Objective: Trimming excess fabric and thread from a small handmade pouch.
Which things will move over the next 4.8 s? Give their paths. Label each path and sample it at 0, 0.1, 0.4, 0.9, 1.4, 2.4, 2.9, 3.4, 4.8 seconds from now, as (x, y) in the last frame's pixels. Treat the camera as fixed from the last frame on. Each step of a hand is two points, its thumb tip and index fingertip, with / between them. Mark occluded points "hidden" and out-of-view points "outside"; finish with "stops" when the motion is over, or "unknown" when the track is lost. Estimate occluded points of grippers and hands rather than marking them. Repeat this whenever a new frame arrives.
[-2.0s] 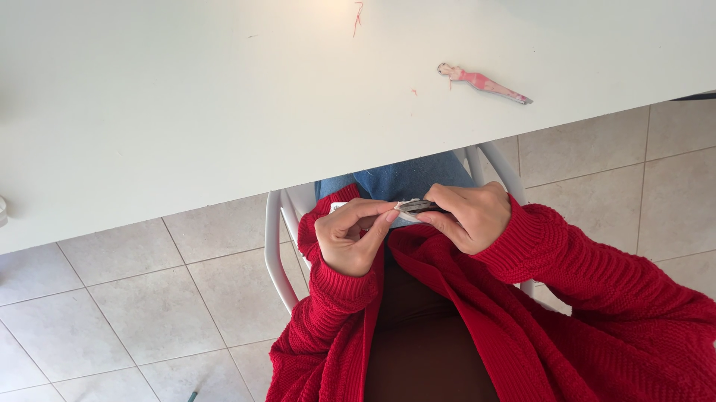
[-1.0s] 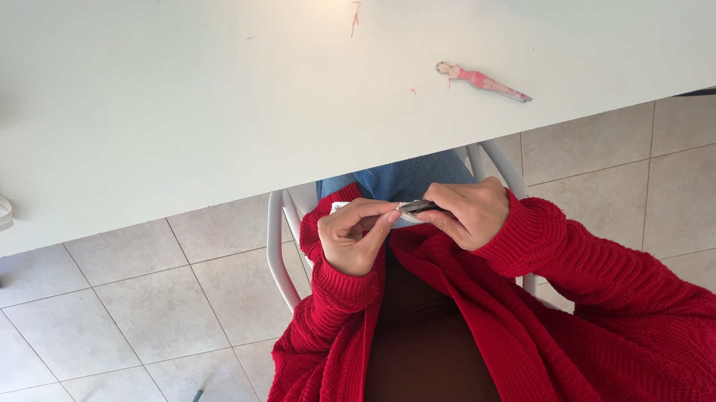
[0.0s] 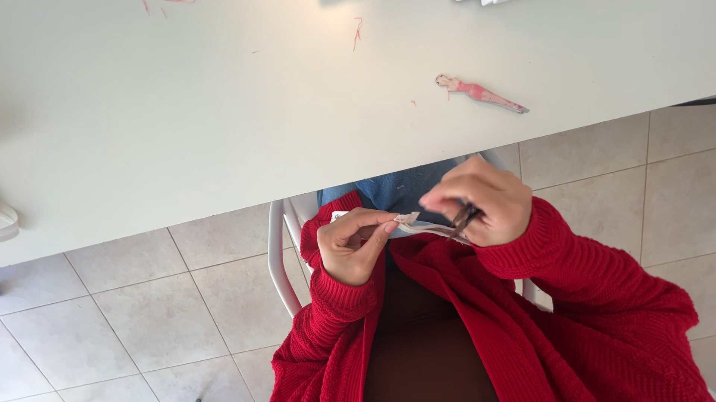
dark blue thread snips with striped ribbon: (465, 217) (448, 208) (422, 215) (416, 217) (421, 216) (427, 219) (427, 217) (437, 201) (429, 232)
right hand: (419, 208)/(423, 201) (418, 214)/(427, 192) (417, 221)/(431, 209) (413, 219)/(419, 204) (415, 221)/(426, 204) (420, 222)/(442, 219) (418, 224)/(439, 217) (427, 210)/(441, 205) (412, 225)/(411, 223)

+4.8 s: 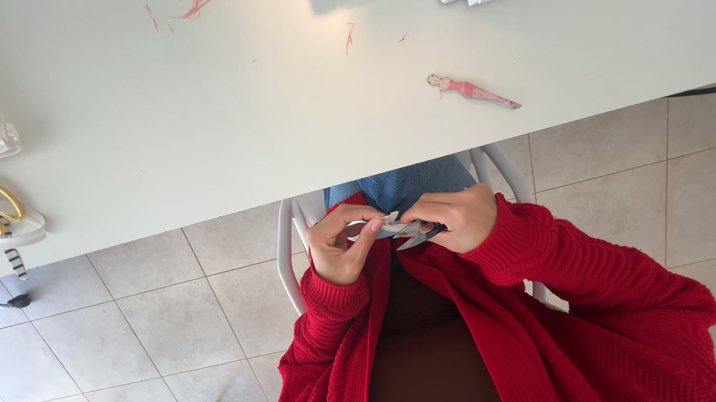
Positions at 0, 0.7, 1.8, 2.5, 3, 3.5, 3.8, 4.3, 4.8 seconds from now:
blue and clear zipper pouch with white trim: (392, 228) (398, 234) (398, 225) (399, 230) (404, 234) (404, 232) (396, 215) (368, 204) (396, 238)
dark blue thread snips with striped ribbon: (427, 231) (408, 218) (423, 209) (413, 213) (409, 217) (409, 216) (453, 243) (433, 229) (430, 225)
left hand: (380, 218)/(380, 215) (382, 223)/(385, 225) (385, 223)/(384, 214) (380, 225)/(384, 219) (388, 227)/(392, 222) (388, 227)/(391, 221) (373, 217)/(373, 209) (403, 265)/(394, 228) (381, 246)/(360, 222)
right hand: (410, 225)/(409, 223) (408, 222)/(421, 210) (410, 219)/(417, 200) (415, 219)/(437, 201) (408, 224)/(428, 204) (410, 220)/(432, 205) (426, 249)/(438, 230) (406, 224)/(400, 222) (396, 223)/(402, 223)

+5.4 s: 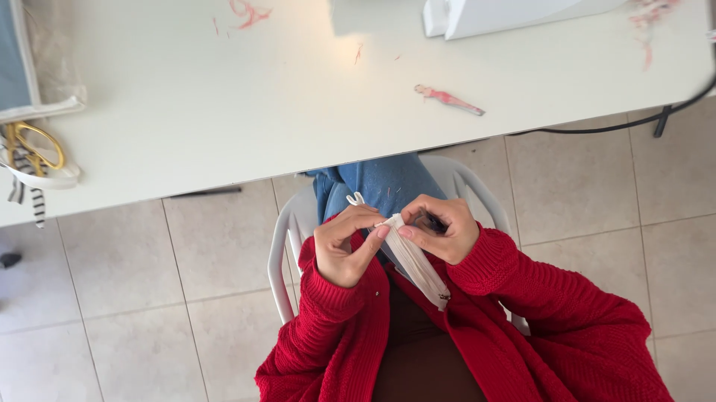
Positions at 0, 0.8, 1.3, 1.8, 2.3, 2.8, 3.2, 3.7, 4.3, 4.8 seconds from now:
blue and clear zipper pouch with white trim: (409, 255) (394, 230) (416, 249) (418, 258) (398, 265) (397, 266) (398, 269) (397, 270) (403, 274) (405, 277)
dark blue thread snips with striped ribbon: (431, 223) (410, 235) (473, 235) (565, 115) (575, 104) stops
left hand: (387, 228)/(386, 225) (386, 222)/(386, 219) (385, 222)/(386, 220) (395, 236)/(388, 224) (376, 286)/(373, 279) stops
right hand: (402, 229)/(404, 224) (412, 232)/(393, 251) (479, 216)/(468, 248) (562, 112)/(577, 86) (404, 185)/(406, 173) (399, 194)/(399, 186) (380, 195)/(377, 184) (375, 212)/(374, 200) (434, 170)/(431, 170) (450, 152)/(447, 111)

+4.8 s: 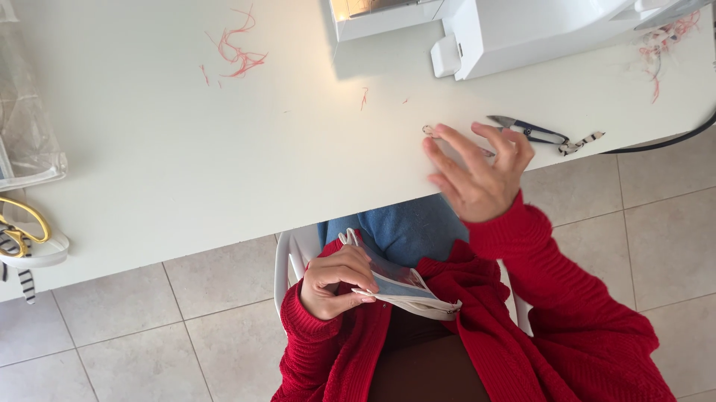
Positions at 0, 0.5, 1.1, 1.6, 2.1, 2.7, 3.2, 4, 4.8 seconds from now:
blue and clear zipper pouch with white trim: (401, 287) (397, 290) (378, 301) (381, 283) (386, 265) (375, 267) (389, 261) (409, 288) (407, 290)
left hand: (375, 295)/(373, 289) (369, 304)/(367, 294) (345, 314)/(337, 305) (335, 269)/(329, 258) (364, 255)/(355, 244) (329, 262)/(321, 248) (341, 264)/(333, 259) (368, 258)/(367, 252) (365, 256)/(364, 251)
right hand: (428, 173)/(422, 141) (297, 142)/(319, 76) (199, 40)/outside (247, 156)/(213, 145) (391, 284)/(384, 245) (449, 266)/(430, 265) (441, 279)/(431, 240) (384, 253)/(381, 254) (382, 249)/(383, 247)

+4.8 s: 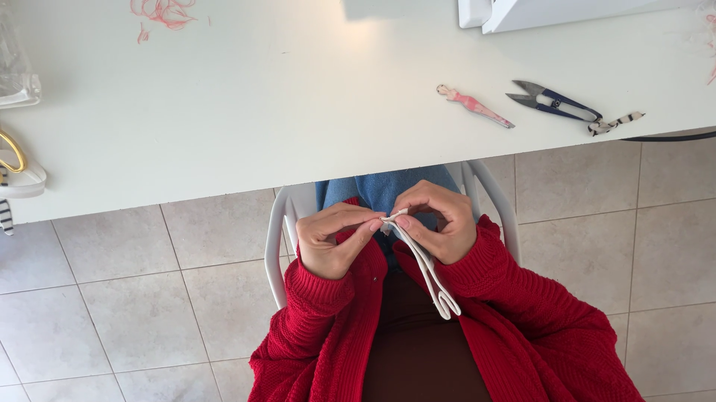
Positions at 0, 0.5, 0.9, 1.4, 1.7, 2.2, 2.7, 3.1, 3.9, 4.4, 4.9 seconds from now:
blue and clear zipper pouch with white trim: (418, 259) (416, 257) (412, 255) (421, 252) (421, 246) (425, 246) (426, 242) (429, 243) (429, 243) (432, 246) (424, 232)
dark blue thread snips with striped ribbon: (554, 103) (554, 103) (554, 103) (554, 103) (554, 103) (554, 140) (416, 210) (415, 212) (442, 195) (445, 213) (470, 218)
left hand: (377, 221)/(378, 216) (383, 224)/(379, 219) (378, 221)/(373, 216) (382, 223)/(378, 219) (375, 217)/(373, 214) (382, 222)/(375, 216) (383, 220)/(380, 216) (383, 220)/(379, 217) (384, 221)/(380, 216) (387, 223)/(384, 219) (408, 228)/(400, 191)
right hand: (396, 215)/(397, 213) (394, 217)/(395, 215) (401, 210)/(390, 213) (390, 215)/(390, 218) (482, 171)/(475, 166) (557, 134)/(531, 134) (416, 213)/(424, 199) (416, 216)/(424, 203) (431, 210)/(435, 191) (421, 199)/(420, 199) (460, 206)/(448, 202)

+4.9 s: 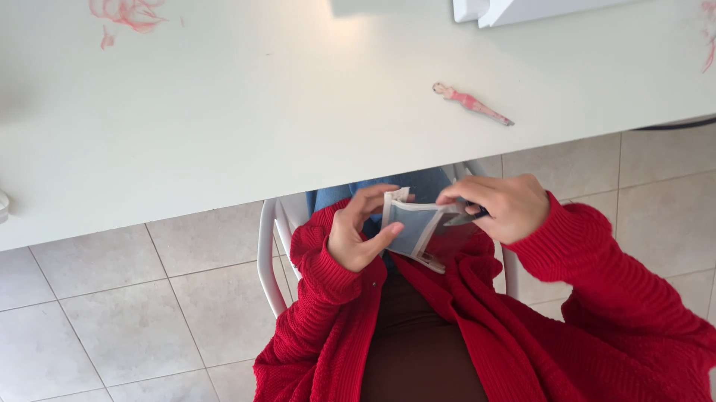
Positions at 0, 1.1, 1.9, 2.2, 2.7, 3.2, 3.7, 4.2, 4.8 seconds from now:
blue and clear zipper pouch with white trim: (423, 228) (413, 228) (414, 229) (417, 231) (414, 219) (407, 229) stops
dark blue thread snips with striped ribbon: (470, 212) (424, 205) (429, 204) (437, 230) (552, 198) (477, 206) (466, 204) (441, 207) (431, 207)
left hand: (406, 224)/(397, 186) (396, 218)/(389, 210) (394, 220)/(387, 212) (393, 219)/(387, 210) (373, 211)/(367, 202) (386, 222)/(379, 187) (395, 217)/(395, 211) (396, 210)/(398, 215) (396, 205)/(396, 215)
right hand: (458, 199)/(446, 195) (415, 210)/(438, 198) (417, 207)/(445, 203) (414, 219)/(415, 211) (513, 171)/(501, 163) (428, 216)/(431, 212) (421, 209)/(418, 201) (431, 213)/(439, 196) (422, 213)/(442, 201)

